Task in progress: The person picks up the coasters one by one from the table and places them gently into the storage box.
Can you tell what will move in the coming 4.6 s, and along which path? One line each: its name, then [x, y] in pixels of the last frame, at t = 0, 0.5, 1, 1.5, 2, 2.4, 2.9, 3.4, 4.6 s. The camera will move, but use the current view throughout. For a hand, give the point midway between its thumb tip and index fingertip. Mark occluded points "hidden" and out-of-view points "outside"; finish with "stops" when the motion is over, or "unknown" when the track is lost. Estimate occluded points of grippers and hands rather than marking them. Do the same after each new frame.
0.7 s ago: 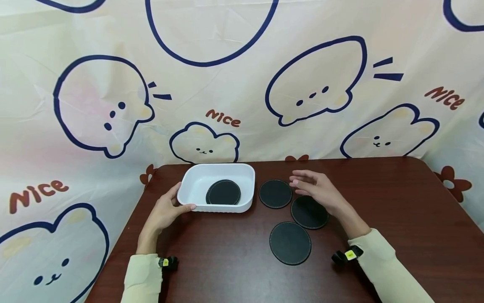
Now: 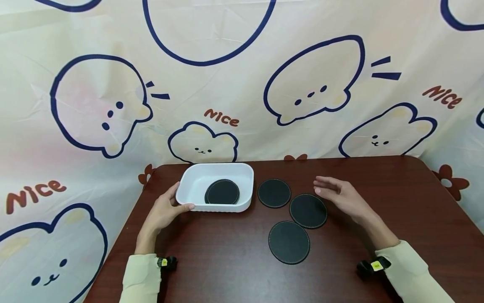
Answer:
round black coaster: [309, 211] [309, 211] [309, 211] [308, 210] [311, 209] [314, 209] [315, 208] [313, 206] [279, 180]
right hand: [311, 184] [311, 192] [304, 201] [304, 203] [308, 198] [313, 199] [314, 197] [313, 195] [284, 171]

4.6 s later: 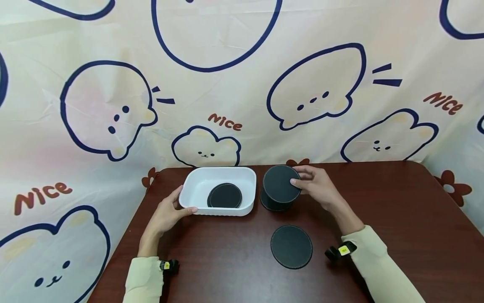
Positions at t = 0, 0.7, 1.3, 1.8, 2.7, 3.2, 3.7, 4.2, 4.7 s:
round black coaster: [282, 183] [266, 184] [252, 182] [240, 183] [226, 186] [224, 190] [224, 196] stops
right hand: [287, 175] [271, 176] [257, 175] [248, 176] [232, 178] [228, 181] [228, 182] [255, 176] [271, 180]

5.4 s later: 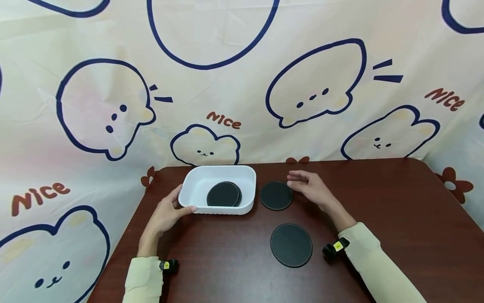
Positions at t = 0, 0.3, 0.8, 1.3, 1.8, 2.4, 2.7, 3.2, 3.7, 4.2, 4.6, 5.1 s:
round black coaster: [277, 196] [277, 196] [277, 196] [276, 197] [277, 196] [279, 196] [280, 195] [279, 193] [278, 188] [275, 183] [269, 184] [255, 184]
right hand: [284, 177] [281, 176] [274, 183] [272, 189] [274, 186] [276, 187] [277, 185] [277, 182] [280, 178] [278, 173] [274, 174] [262, 175]

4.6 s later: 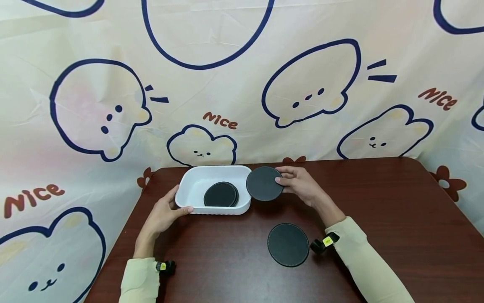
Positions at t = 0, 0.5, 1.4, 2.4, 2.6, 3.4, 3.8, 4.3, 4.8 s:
round black coaster: [265, 183] [252, 184] [232, 185] [221, 186] [219, 186] [222, 194] stops
right hand: [270, 174] [258, 175] [238, 175] [226, 176] [224, 177] [226, 176] [240, 174] [259, 190] [274, 201]

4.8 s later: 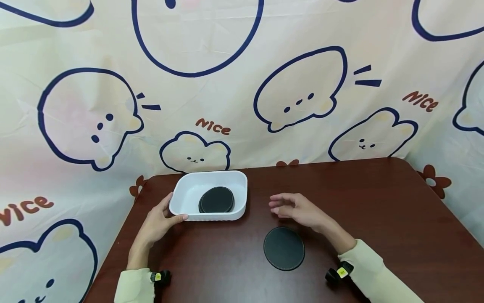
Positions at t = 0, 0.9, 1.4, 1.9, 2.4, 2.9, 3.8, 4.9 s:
round black coaster: [284, 248] [284, 248] [284, 248] [287, 247] [288, 246] [291, 244] [289, 238] [275, 210]
right hand: [268, 204] [289, 221] [281, 237] [283, 237] [284, 236] [287, 231] [287, 224] [277, 199]

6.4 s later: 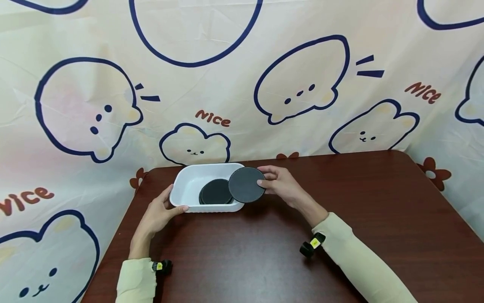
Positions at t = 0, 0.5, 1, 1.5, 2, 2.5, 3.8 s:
round black coaster: [247, 184] [238, 184] [234, 183] [228, 181] [224, 181] [217, 186] [218, 190]
right hand: [252, 176] [243, 175] [238, 174] [234, 172] [229, 172] [221, 175] [228, 170]

